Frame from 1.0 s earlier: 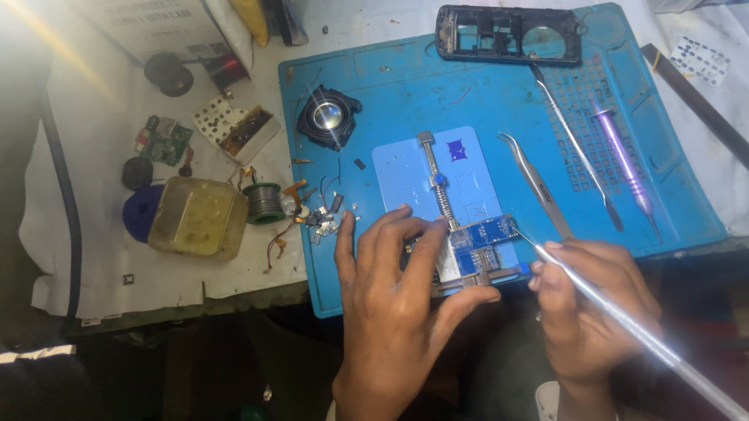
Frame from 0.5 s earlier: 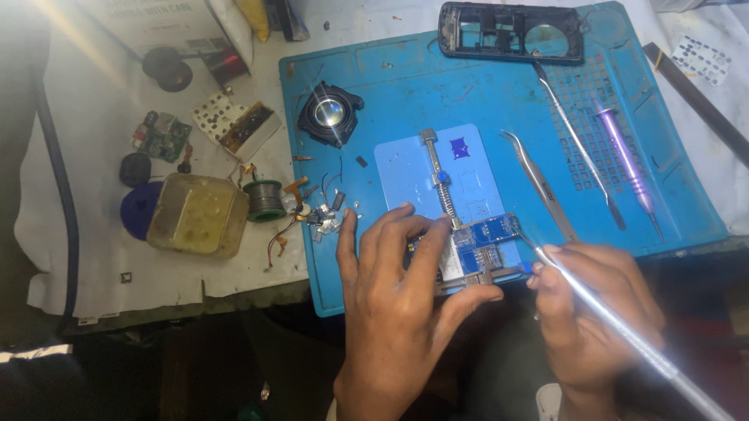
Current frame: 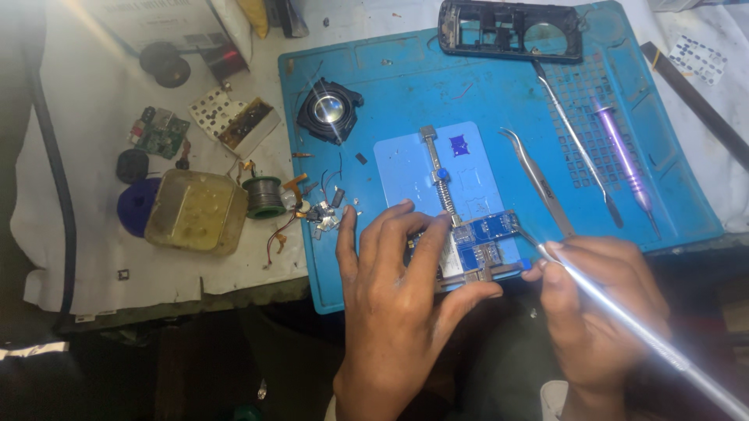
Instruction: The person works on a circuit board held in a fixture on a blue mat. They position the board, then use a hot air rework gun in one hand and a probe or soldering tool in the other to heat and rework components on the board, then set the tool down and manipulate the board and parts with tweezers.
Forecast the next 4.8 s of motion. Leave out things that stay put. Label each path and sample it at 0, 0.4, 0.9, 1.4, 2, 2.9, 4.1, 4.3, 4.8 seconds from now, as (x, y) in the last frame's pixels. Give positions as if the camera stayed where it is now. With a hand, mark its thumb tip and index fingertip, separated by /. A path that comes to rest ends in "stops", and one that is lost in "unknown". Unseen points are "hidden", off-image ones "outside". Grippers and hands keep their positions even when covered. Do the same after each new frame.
long silver probe tool: (628, 325) (583, 327) (592, 330) (587, 328) (581, 327) (590, 328) stops
right hand: (555, 265)/(560, 250) (532, 276)/(546, 262) (534, 273)/(548, 259) (530, 270)/(550, 254) (529, 274)/(545, 257) (535, 269)/(547, 253) stops

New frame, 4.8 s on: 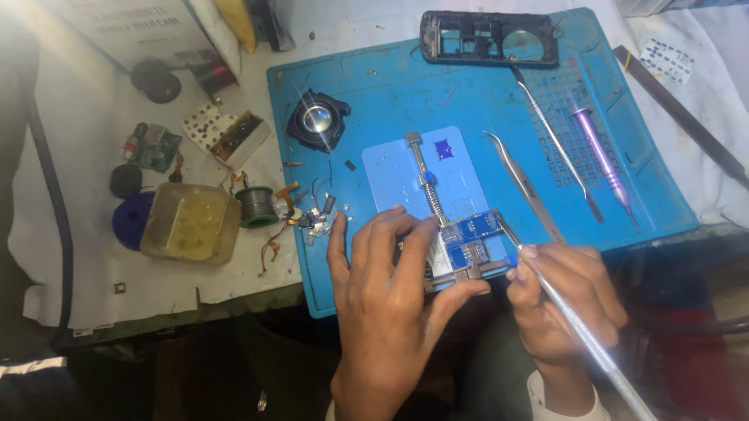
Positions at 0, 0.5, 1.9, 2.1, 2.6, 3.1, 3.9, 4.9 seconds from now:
long silver probe tool: (575, 320) (576, 322) (607, 320) (598, 320) (645, 323) (593, 314) (585, 304) (602, 302)
blue circuit board: (460, 242) (458, 242) (463, 244) (462, 243) (464, 243) (483, 256) (479, 264) (487, 260)
metal spring-loaded board fixture: (438, 213) (437, 214) (442, 213) (440, 214) (441, 214) (449, 232) stops
small light blue pad: (427, 200) (427, 200) (427, 200) (427, 200) (427, 200) (430, 218) stops
left hand: (485, 288)/(430, 223) (482, 289)/(428, 226) (487, 294)/(435, 226) (486, 294)/(434, 226) (487, 293)/(432, 228) (524, 283)/(452, 240) (516, 301)/(444, 249) (504, 299)/(455, 248)
right hand: (521, 264)/(533, 251) (519, 266)/(537, 249) (544, 263)/(550, 254) (536, 268)/(546, 252) (581, 277)/(590, 256) (541, 266)/(552, 249) (530, 257)/(544, 239) (543, 258)/(556, 242)

